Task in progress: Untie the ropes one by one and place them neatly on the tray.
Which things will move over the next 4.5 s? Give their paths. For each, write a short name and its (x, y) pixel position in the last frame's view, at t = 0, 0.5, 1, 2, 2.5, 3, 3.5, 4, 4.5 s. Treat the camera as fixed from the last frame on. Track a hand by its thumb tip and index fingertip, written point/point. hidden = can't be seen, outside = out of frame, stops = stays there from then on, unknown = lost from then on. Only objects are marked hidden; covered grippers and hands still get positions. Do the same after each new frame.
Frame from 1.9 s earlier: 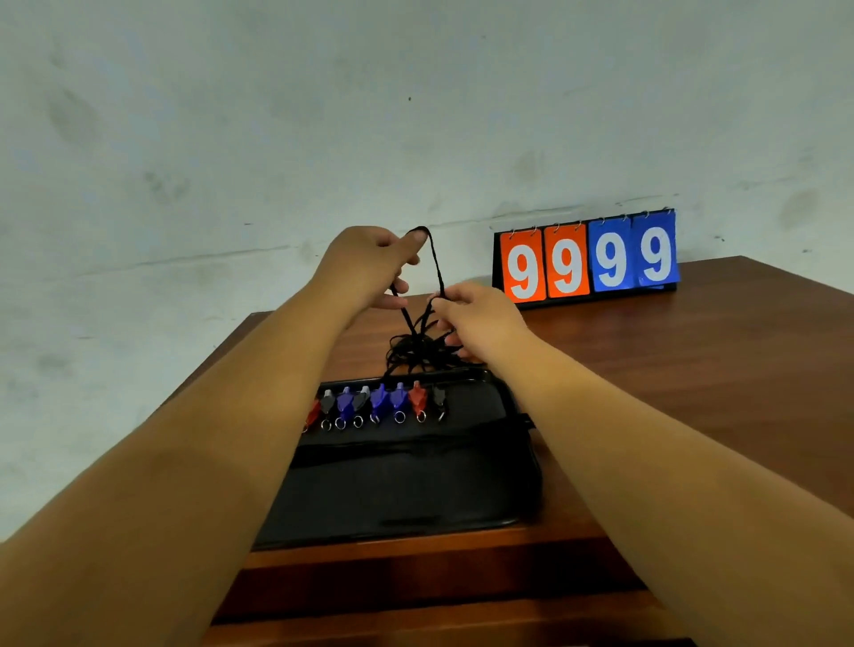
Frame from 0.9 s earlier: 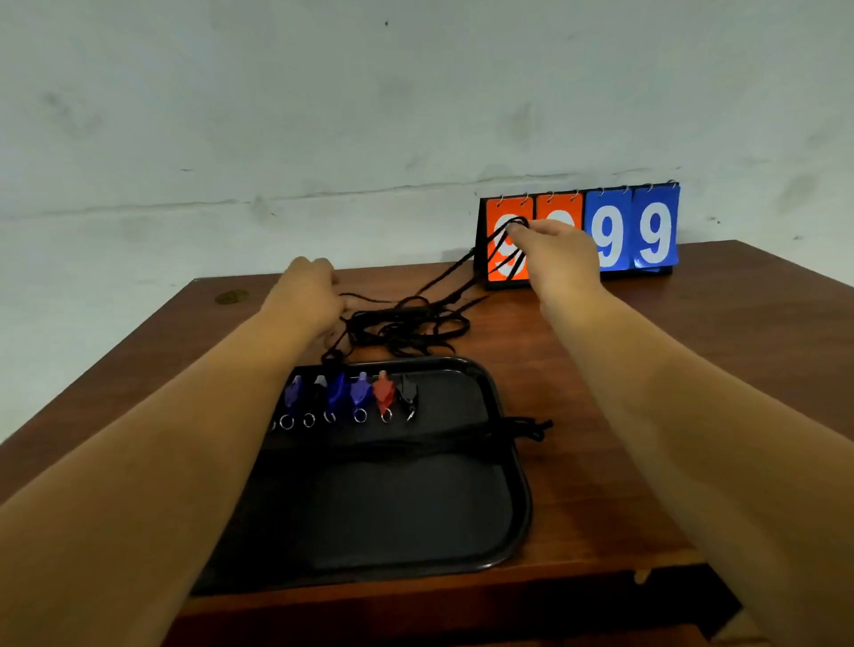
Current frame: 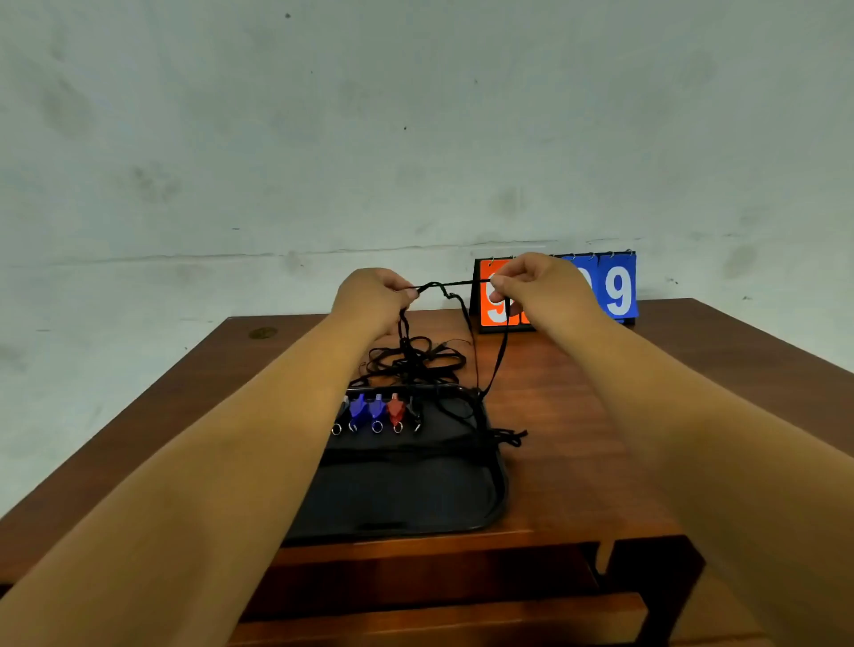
black lanyard rope: (447, 285) (452, 289) (522, 347) (488, 305) (461, 240) (479, 152) (413, 240) (373, 237) (330, 352)
black lanyard rope: hidden hidden hidden hidden hidden hidden (413, 548) (433, 486) (445, 437)
left hand: (410, 289)/(412, 290) (376, 296)/(384, 303) (336, 347)/(335, 350) (465, 316)/(464, 323) (436, 233)/(465, 211) (441, 147)/(464, 117) (407, 66)/(405, 79) (272, 146)/(275, 155) (210, 295)/(224, 298)
right hand: (499, 275)/(496, 278) (548, 291)/(542, 297) (569, 318)/(567, 317) (568, 271)/(558, 269) (541, 256)/(533, 250) (529, 219)/(517, 218) (425, 169)/(397, 180) (409, 268)/(381, 287) (458, 376)/(462, 407)

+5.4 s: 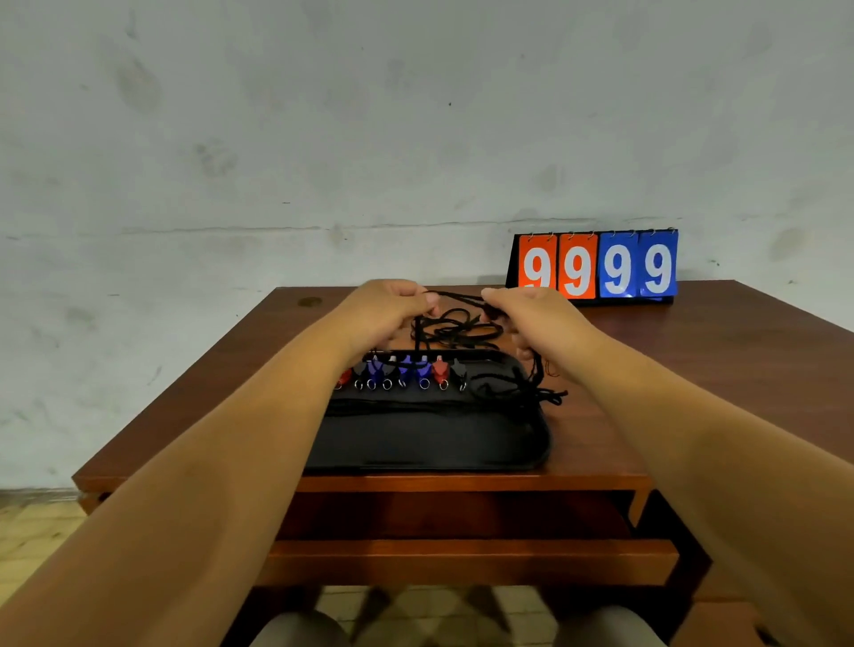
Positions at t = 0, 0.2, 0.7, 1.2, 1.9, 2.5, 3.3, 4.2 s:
black lanyard rope: (434, 296) (425, 281) (401, 217) (386, 254) (428, 287) (401, 320) (405, 388) (413, 400)
black lanyard rope: (514, 380) (517, 367) (524, 347) (539, 340) (535, 346) stops
left hand: (432, 294)/(438, 315) (422, 275)/(431, 294) (387, 210)/(400, 221) (385, 217)/(394, 231) (447, 260)/(448, 273) (303, 293)/(312, 290) (287, 384)/(288, 378) (281, 389)/(305, 391)
right hand: (487, 289)/(482, 319) (490, 300)/(476, 327) (519, 265)/(511, 278) (549, 271)/(542, 284) (466, 269)/(458, 277) (533, 308)/(527, 322) (519, 374)/(523, 382) (530, 367)/(530, 384)

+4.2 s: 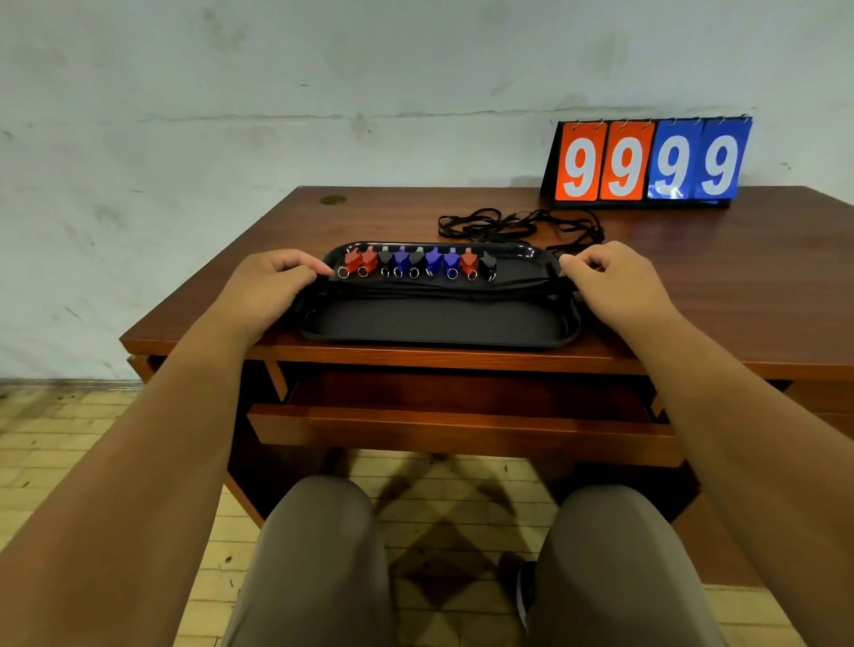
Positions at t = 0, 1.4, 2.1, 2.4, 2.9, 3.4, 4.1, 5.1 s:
black lanyard rope: (576, 229) (576, 229) (581, 228) (593, 210) (602, 201) (590, 159) (595, 231) (619, 180)
left hand: (308, 268)/(332, 271) (520, 218)/(536, 226) (568, 225)/(574, 227) (585, 199)/(591, 196) (559, 179)/(579, 182) (524, 137)/(526, 144) (555, 230)/(556, 214) (612, 114)/(612, 118)
right hand: (566, 254)/(564, 274) (604, 223)/(595, 232) (618, 230)/(600, 218) (602, 224)/(592, 203) (639, 206)/(621, 205) (664, 202)/(636, 220) (624, 214)/(605, 224) (626, 156)/(610, 138)

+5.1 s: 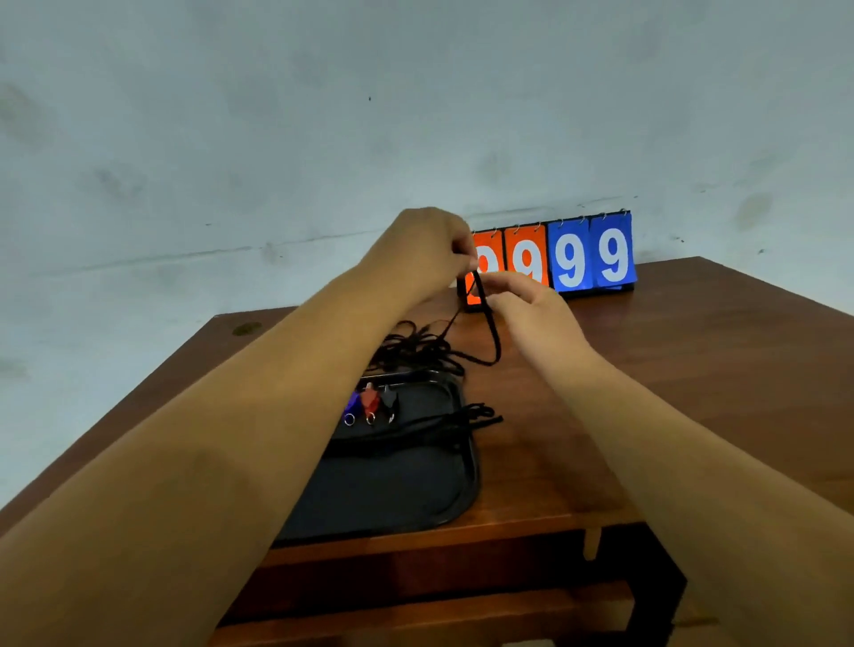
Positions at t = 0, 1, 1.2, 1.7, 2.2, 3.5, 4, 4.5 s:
black lanyard rope: (487, 320) (378, 239) (379, 255) (443, 329) (469, 305) (490, 261) (463, 274) (340, 368)
left hand: (470, 255)/(474, 257) (233, 177)/(243, 183) (213, 202)/(225, 205) (315, 290)/(346, 282) (452, 288)/(444, 313) (492, 330)/(495, 336) (357, 293)/(375, 308) (197, 374)/(222, 366)
right hand: (495, 290)/(478, 272) (463, 270)/(458, 295) (478, 284)/(470, 302) (470, 279)/(465, 288) (481, 259)/(477, 267) (510, 223)/(498, 234) (568, 256)/(563, 262) (482, 340)/(472, 337)

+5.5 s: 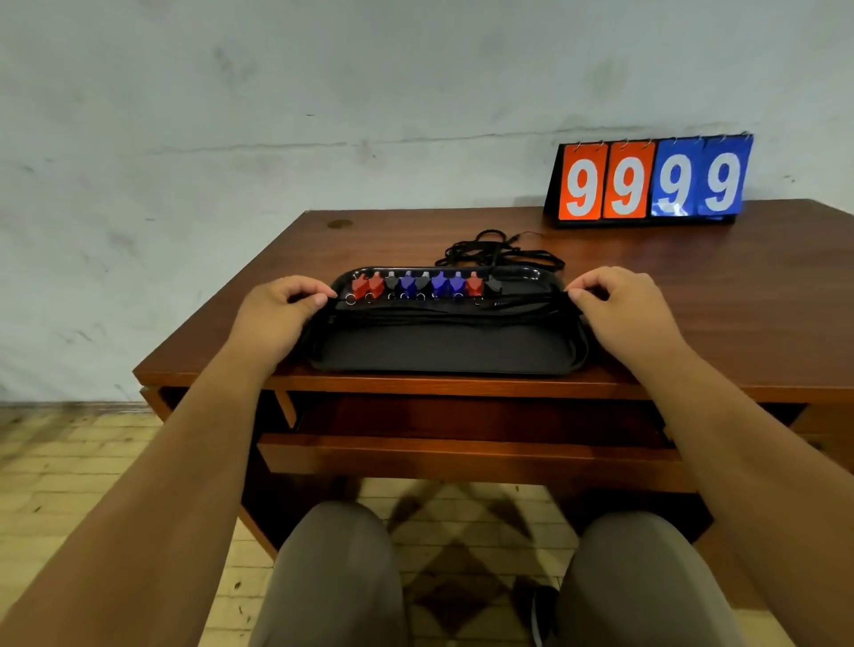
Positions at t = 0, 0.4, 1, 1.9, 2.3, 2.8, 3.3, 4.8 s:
black lanyard rope: hidden hidden (515, 254) (515, 254) (518, 251) (528, 211) (560, 119) (444, 279)
left hand: (320, 296)/(332, 295) (322, 300)/(332, 305) (314, 260)/(334, 261) (504, 252)/(487, 263) (498, 231)/(507, 234) (541, 134)/(551, 134) (487, 58)/(503, 49) (313, 280)/(316, 278)
right hand: (572, 289)/(564, 292) (568, 297)/(560, 299) (582, 276)/(574, 280) (580, 246)/(569, 264) (590, 241)/(577, 255) (544, 170)/(547, 148) (567, 101)/(543, 96) (576, 271)/(569, 273)

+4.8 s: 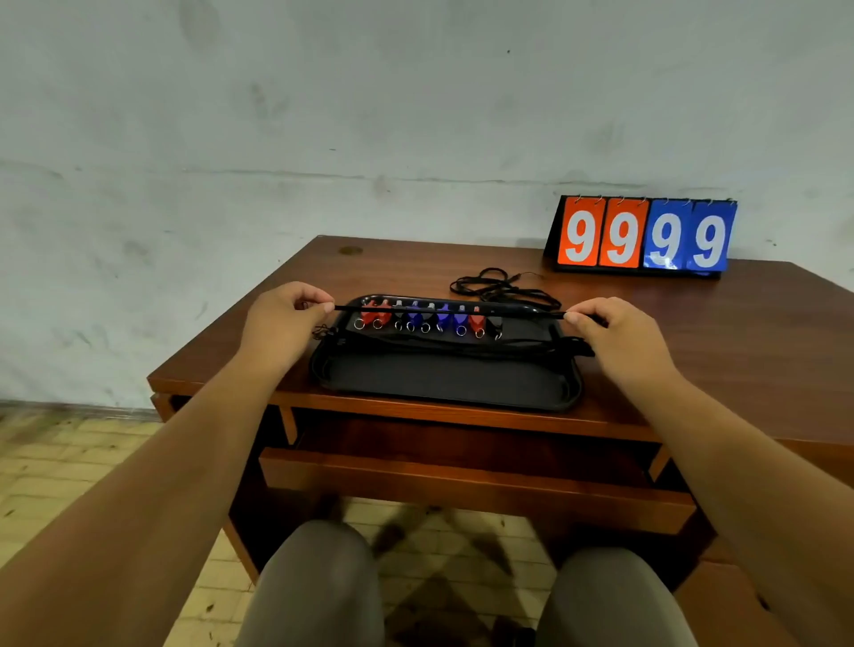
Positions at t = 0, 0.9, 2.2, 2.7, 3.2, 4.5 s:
black lanyard rope: (450, 311) (448, 338) hidden hidden hidden hidden
black lanyard rope: (523, 295) (523, 295) (523, 295) (523, 295) (541, 301) (572, 259)
left hand: (328, 303)/(331, 302) (328, 319)/(336, 319) (433, 267)/(450, 268) (512, 270)/(527, 277) (525, 302)/(533, 298) (532, 222)/(549, 213)
right hand: (573, 314)/(567, 315) (570, 331)/(560, 328) (591, 279)/(578, 280) (601, 286)/(585, 289) (600, 284)/(586, 288) (583, 280)/(576, 284)

